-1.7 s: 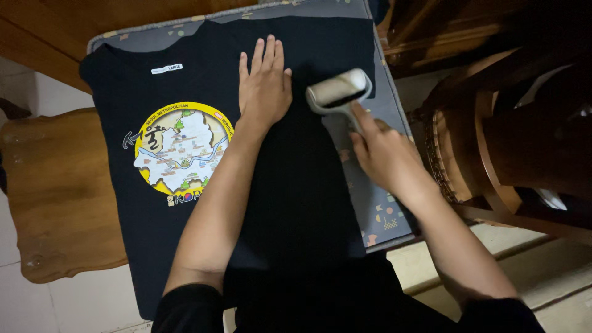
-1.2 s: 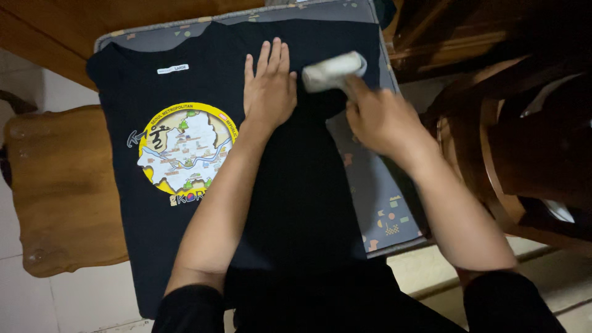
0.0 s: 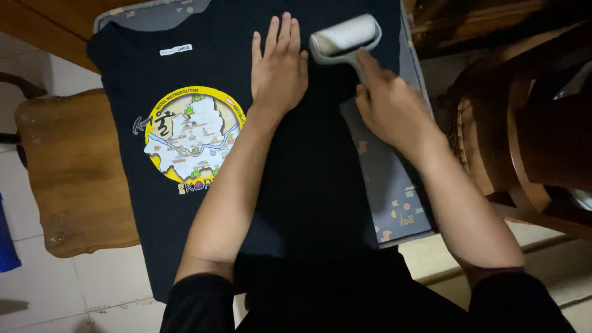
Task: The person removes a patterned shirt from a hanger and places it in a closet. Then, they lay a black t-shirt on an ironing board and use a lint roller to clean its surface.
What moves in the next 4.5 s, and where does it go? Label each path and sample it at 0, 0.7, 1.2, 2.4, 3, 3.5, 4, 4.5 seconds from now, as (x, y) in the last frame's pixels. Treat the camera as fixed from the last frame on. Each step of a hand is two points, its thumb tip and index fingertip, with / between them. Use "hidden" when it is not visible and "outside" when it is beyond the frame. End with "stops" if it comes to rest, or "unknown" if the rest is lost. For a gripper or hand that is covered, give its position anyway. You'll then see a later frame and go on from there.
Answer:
white lint roller with gray handle: (346, 39) (350, 59) (353, 64) (357, 68) (372, 65) (354, 5) (354, 1) (371, 73)
left hand: (304, 56)/(293, 23) (303, 55)/(294, 24) (303, 55)/(293, 23) (304, 52)/(294, 21) (323, 44)/(320, 12) (323, 51)/(314, 16) stops
right hand: (361, 88)/(365, 50) (362, 111)/(367, 76) (365, 105)/(367, 68) (371, 115)/(374, 80) (383, 104)/(377, 69) (360, 52)/(364, 17) (352, 49)/(361, 11) (378, 116)/(378, 84)

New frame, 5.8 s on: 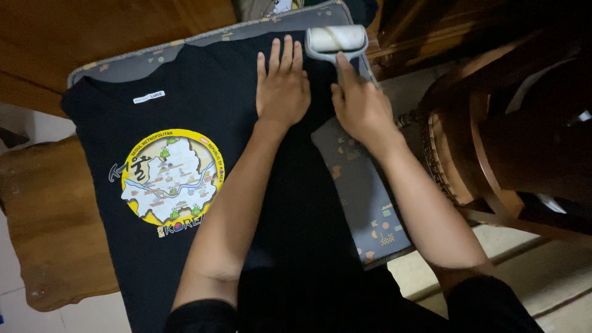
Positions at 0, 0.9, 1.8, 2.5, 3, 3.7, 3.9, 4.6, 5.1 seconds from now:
white lint roller with gray handle: (337, 43) (346, 90) (339, 41) (337, 24) (339, 54) (336, 39) (337, 38) (346, 91) (342, 71)
right hand: (337, 88)/(343, 53) (351, 139)/(356, 106) (337, 80)/(345, 46) (338, 67)/(344, 32) (339, 100)/(344, 64) (341, 82)/(345, 50) (341, 81)/(345, 46) (354, 139)/(357, 103) (348, 120)/(350, 84)

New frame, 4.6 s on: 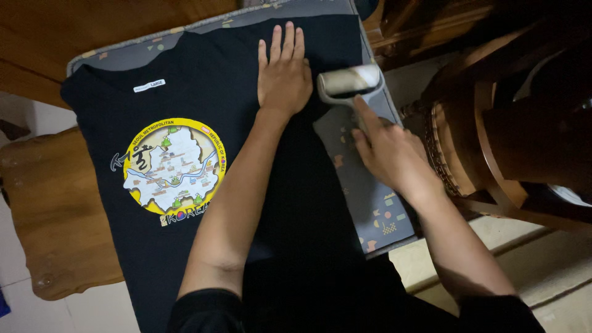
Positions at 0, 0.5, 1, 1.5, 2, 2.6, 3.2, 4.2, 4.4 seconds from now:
white lint roller with gray handle: (351, 83) (348, 63) (352, 71) (338, 17) (340, 17) (355, 98) (305, 52) (293, 29) (308, 75)
left hand: (307, 64)/(298, 31) (307, 61)/(300, 29) (309, 62)/(301, 29) (308, 65)/(300, 32) (308, 60)/(302, 28) (302, 53)/(296, 16) (266, 60)/(256, 27) (263, 57)/(252, 24) (261, 55)/(249, 22)
right hand: (356, 133)/(361, 96) (352, 113)/(355, 76) (361, 116)/(359, 83) (340, 61)/(346, 23) (339, 56)/(345, 19) (367, 143)/(367, 109) (321, 87)/(320, 58) (301, 76)/(301, 37) (324, 122)/(320, 86)

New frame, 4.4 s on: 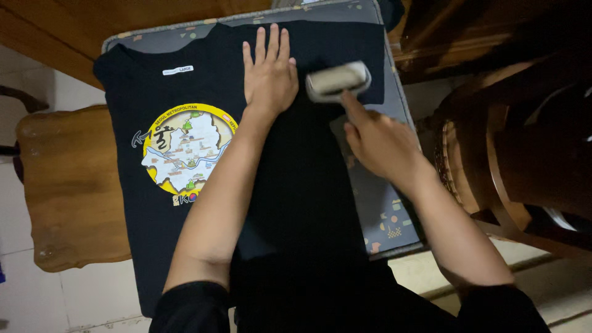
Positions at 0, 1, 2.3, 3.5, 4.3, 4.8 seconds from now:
white lint roller with gray handle: (339, 81) (322, 29) (327, 39) (322, 19) (326, 48) (340, 89)
right hand: (350, 126)/(348, 93) (329, 72)/(330, 37) (332, 91)/(335, 50) (321, 74)/(328, 27) (331, 100)/(335, 59) (349, 130)/(345, 91)

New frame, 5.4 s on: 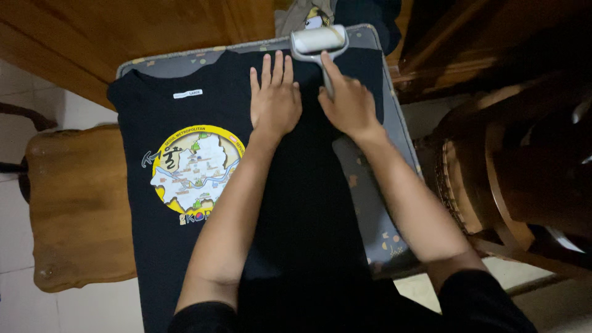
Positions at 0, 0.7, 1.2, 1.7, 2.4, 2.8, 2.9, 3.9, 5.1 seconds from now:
white lint roller with gray handle: (319, 43) (322, 41) (323, 39) (324, 42) (321, 40) (323, 42) (323, 42) (324, 42) (334, 74)
right hand: (323, 90)/(327, 50) (327, 95)/(334, 54) (326, 93)/(335, 51) (325, 92)/(335, 50) (325, 93)/(334, 52) (325, 93)/(334, 53) (324, 92)/(334, 51) (326, 94)/(335, 55) (350, 117)/(349, 80)

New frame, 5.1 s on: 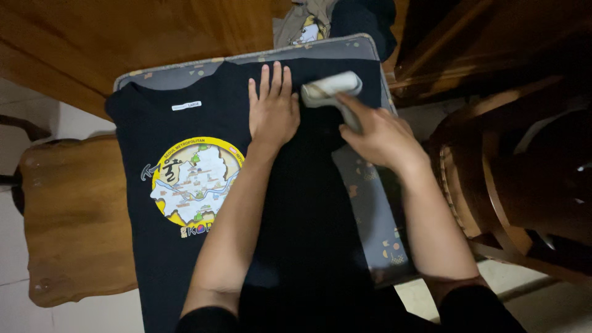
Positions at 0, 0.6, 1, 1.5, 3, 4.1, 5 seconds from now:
white lint roller with gray handle: (332, 90) (328, 90) (324, 86) (337, 120) (342, 134) (348, 78) (348, 77)
left hand: (295, 96)/(285, 68) (292, 97)/(283, 70) (292, 96)/(284, 70) (291, 101)/(287, 73) (296, 100)/(292, 77) (313, 89)/(309, 62) (316, 90)/(312, 65)
right hand: (346, 132)/(346, 96) (341, 140)/(340, 99) (332, 135)/(335, 99) (350, 163)/(345, 124) (349, 176)/(351, 144) (348, 115)/(355, 82) (352, 112)/(356, 83)

